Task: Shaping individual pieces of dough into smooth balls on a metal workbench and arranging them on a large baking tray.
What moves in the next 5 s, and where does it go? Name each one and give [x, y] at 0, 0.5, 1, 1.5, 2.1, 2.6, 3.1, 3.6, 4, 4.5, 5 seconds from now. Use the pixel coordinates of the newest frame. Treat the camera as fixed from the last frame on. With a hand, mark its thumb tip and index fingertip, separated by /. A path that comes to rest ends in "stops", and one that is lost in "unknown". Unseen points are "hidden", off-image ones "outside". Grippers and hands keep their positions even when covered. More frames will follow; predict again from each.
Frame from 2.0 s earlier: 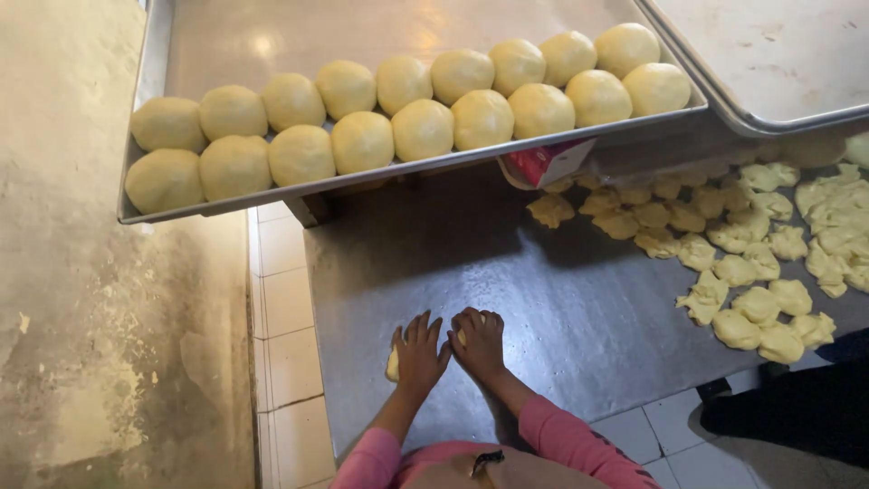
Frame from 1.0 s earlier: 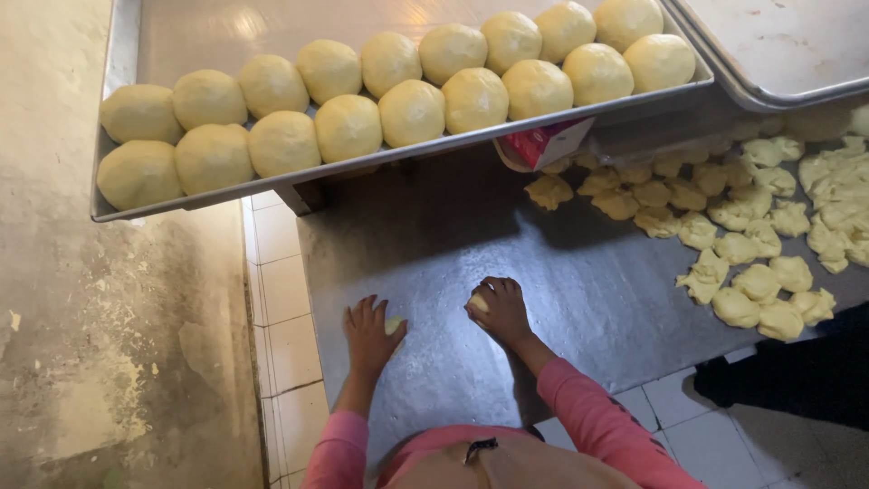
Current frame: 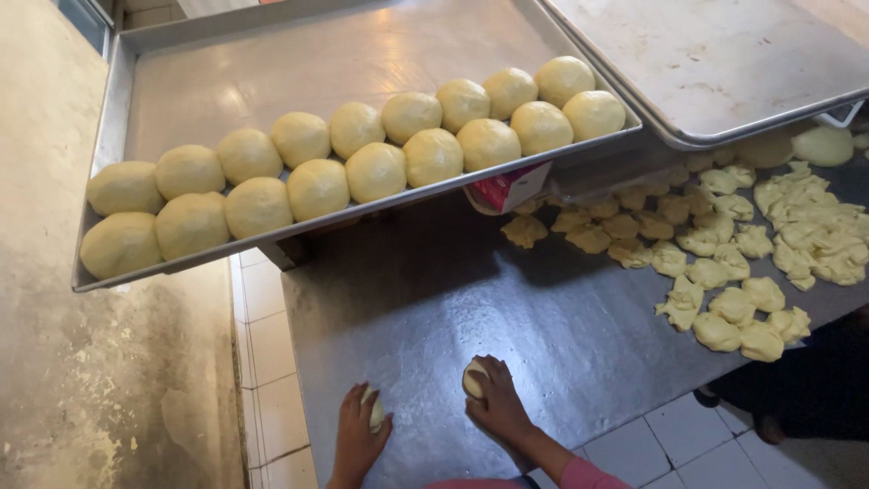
small yellow dough ball: [372, 409] [390, 393] hidden hidden hidden hidden hidden hidden [445, 311] [385, 308] [413, 358]
small yellow dough ball: [477, 379] [473, 370] [527, 338] [567, 334] [566, 324] [568, 318] [570, 317] [555, 321] [556, 319] [558, 315] [545, 333]
left hand: [390, 413]/[376, 390] [396, 386]/[391, 377] [380, 359]/[370, 360] [436, 349]/[422, 354] [463, 326]/[452, 332] [467, 327]/[456, 329] [470, 326]/[461, 328] [470, 316]/[460, 320] [455, 293]/[443, 299] [365, 302]/[368, 296] [459, 368]/[447, 336]
right hand: [469, 396]/[468, 371] [459, 383]/[462, 362] [531, 324]/[521, 327] [568, 330]/[561, 323] [563, 319]/[554, 309] [564, 311]/[554, 306] [566, 312]/[556, 305] [550, 314]/[543, 304] [553, 323]/[545, 312] [564, 293]/[545, 309] [537, 362]/[528, 346]

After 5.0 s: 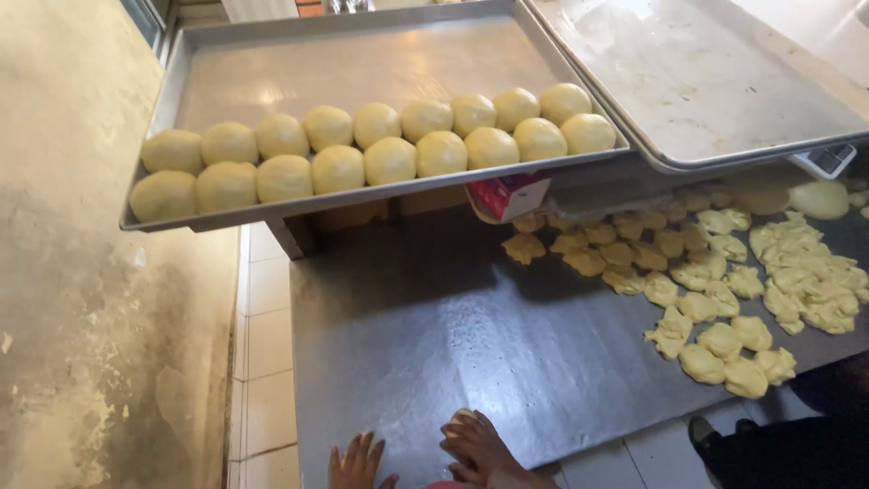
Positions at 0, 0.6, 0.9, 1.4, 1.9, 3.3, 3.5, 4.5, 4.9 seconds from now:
small yellow dough ball: [343, 461] outside outside outside outside outside outside outside outside
small yellow dough ball: [462, 424] [490, 474] [460, 465] outside [475, 471] outside [481, 488] [471, 457] [450, 482]
left hand: [401, 470]/[384, 433] outside outside/[409, 477] outside outside outside outside/[421, 483] outside/[378, 473] [426, 477]/[415, 466]
right hand: [453, 459]/[443, 441] [494, 485]/[481, 462] outside/[429, 486] outside outside/[466, 474] outside outside/[436, 485] [465, 468]/[463, 447] [436, 486]/[437, 470]

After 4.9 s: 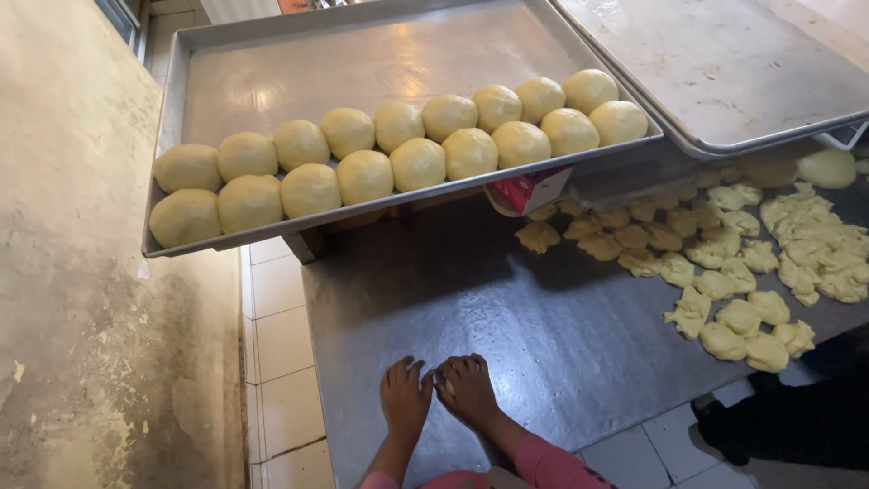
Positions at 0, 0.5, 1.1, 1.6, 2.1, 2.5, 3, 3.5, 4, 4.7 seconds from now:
small yellow dough ball: [395, 396] [412, 406] [396, 416] [393, 388] [391, 387] [392, 402] [387, 369] [391, 385] [396, 402] [393, 396]
small yellow dough ball: [452, 383] [468, 385] [479, 394] [485, 368] [480, 383] [476, 396] [482, 354] [460, 365] [466, 371] [475, 379]
left hand: [429, 376]/[419, 367] [435, 423]/[431, 409] [410, 429]/[409, 407] [409, 393]/[392, 375] [431, 377]/[425, 364] [407, 413]/[404, 388] [400, 373]/[385, 355] [427, 366]/[416, 349] [437, 399]/[432, 387] [433, 394]/[429, 383]
right hand: [439, 385]/[441, 371] [456, 420]/[455, 404] [475, 420]/[468, 396] [473, 378]/[474, 362] [443, 383]/[444, 370] [467, 410]/[463, 391] [474, 365]/[476, 344] [447, 372]/[450, 352] [452, 402]/[453, 385] [449, 405]/[446, 393]

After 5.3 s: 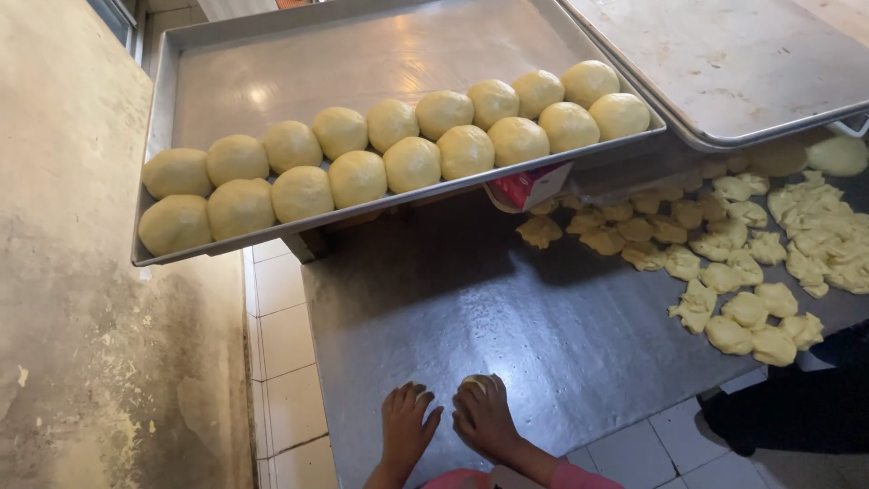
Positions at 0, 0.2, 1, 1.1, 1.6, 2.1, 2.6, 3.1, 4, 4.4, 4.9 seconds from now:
small yellow dough ball: hidden hidden [406, 364] [399, 375] [399, 383] [399, 392] [407, 397] [400, 376] [405, 378] [401, 375] [404, 362]
small yellow dough ball: [472, 387] [463, 366] [485, 354] [494, 365] [478, 360] [484, 375] [489, 390] [493, 365] [491, 369] [490, 371] [487, 353]
left hand: [436, 409]/[429, 395] [428, 376]/[419, 364] [418, 364]/[408, 350] [409, 381]/[402, 364] [429, 376]/[419, 357] [436, 380]/[433, 373] [424, 406]/[420, 392] [409, 381]/[401, 361] [441, 380]/[438, 371] [411, 378]/[402, 359] [415, 359]/[406, 345]
right hand: [458, 414]/[458, 397] [452, 372]/[453, 361] [474, 363]/[478, 347] [489, 377]/[488, 357] [465, 368]/[468, 349] [458, 387]/[456, 377] [479, 407]/[479, 388] [489, 375]/[484, 361] [456, 383]/[456, 373] [483, 385]/[481, 367] [475, 358]/[480, 347]

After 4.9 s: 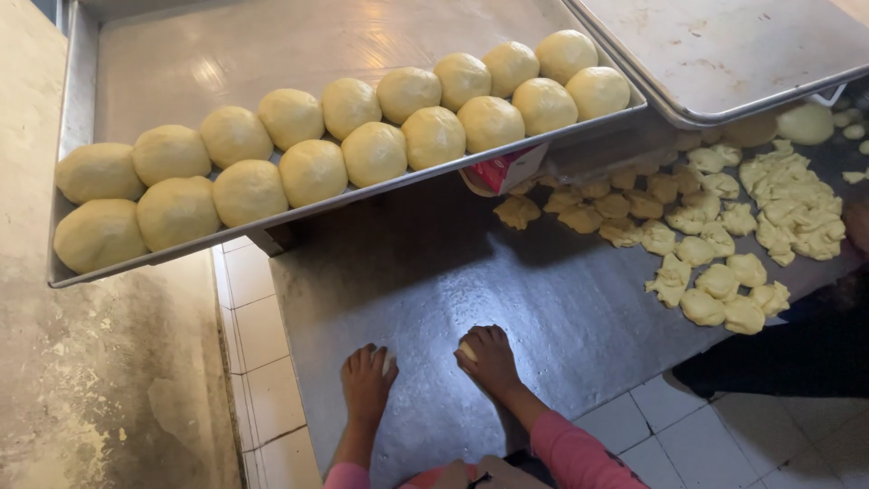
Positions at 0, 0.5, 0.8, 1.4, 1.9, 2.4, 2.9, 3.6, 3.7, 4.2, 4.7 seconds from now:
small yellow dough ball: [383, 364] [383, 378] [387, 387] [378, 396] [380, 378] [399, 368] [386, 388] [389, 381] [389, 379] [391, 374] [432, 358]
small yellow dough ball: [468, 350] [453, 372] [476, 375] [489, 380] [483, 362] [455, 360] [456, 367] [456, 377] [456, 378] [458, 374] [507, 352]
left hand: [394, 360]/[384, 347] [421, 367]/[418, 356] [397, 384]/[393, 369] [392, 406]/[382, 380] [393, 376]/[377, 358] [410, 366]/[402, 350] [425, 380]/[422, 370] [415, 378]/[414, 368] [413, 378]/[411, 370] [408, 381]/[401, 361] [437, 363]/[437, 348]
right hand: [457, 356]/[461, 345] [440, 370]/[441, 360] [471, 391]/[469, 374] [481, 397]/[477, 376] [476, 370]/[476, 352] [445, 361]/[446, 352] [437, 393]/[437, 382] [441, 380]/[439, 373] [446, 381]/[445, 371] [445, 393]/[447, 364] [502, 363]/[488, 350]

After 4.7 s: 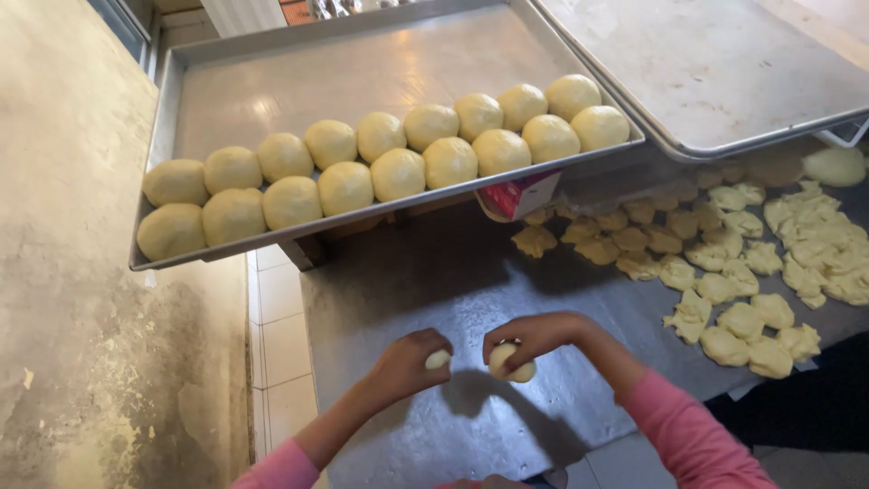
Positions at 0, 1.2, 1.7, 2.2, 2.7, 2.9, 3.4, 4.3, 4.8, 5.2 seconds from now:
small yellow dough ball: [436, 360] [505, 60] [505, 61] [505, 61] [505, 61] [505, 61] hidden hidden hidden hidden
small yellow dough ball: [511, 361] [547, 53] [547, 53] [547, 53] [547, 53] [547, 53] hidden hidden hidden hidden
elongated ragged dough piece: [688, 315] [688, 315] [688, 315] [688, 315] [688, 315] [688, 315] [701, 286] [425, 359] [350, 346] [304, 362]
flat roundish dough piece: [724, 346] [724, 346] [724, 346] [724, 346] [707, 305] [705, 304] [737, 306] [522, 349] [534, 337] [578, 284]
left hand: [443, 368]/[443, 354] [509, 43]/[508, 43] [551, 56]/[540, 59] [653, 189]/[661, 130] [440, 367]/[448, 359] [416, 363]/[426, 359] [444, 360]/[456, 354] [410, 354]/[423, 334] [325, 347]/[336, 328] [275, 363]/[282, 355]
right hand: [504, 370]/[492, 358] [539, 16]/[547, 2] [689, 176]/[678, 158] [661, 316]/[690, 293] [678, 294]/[681, 288] [693, 290]/[692, 292] [724, 269]/[719, 273] [528, 360]/[533, 337] [554, 339]/[565, 331] [589, 306]/[602, 284]

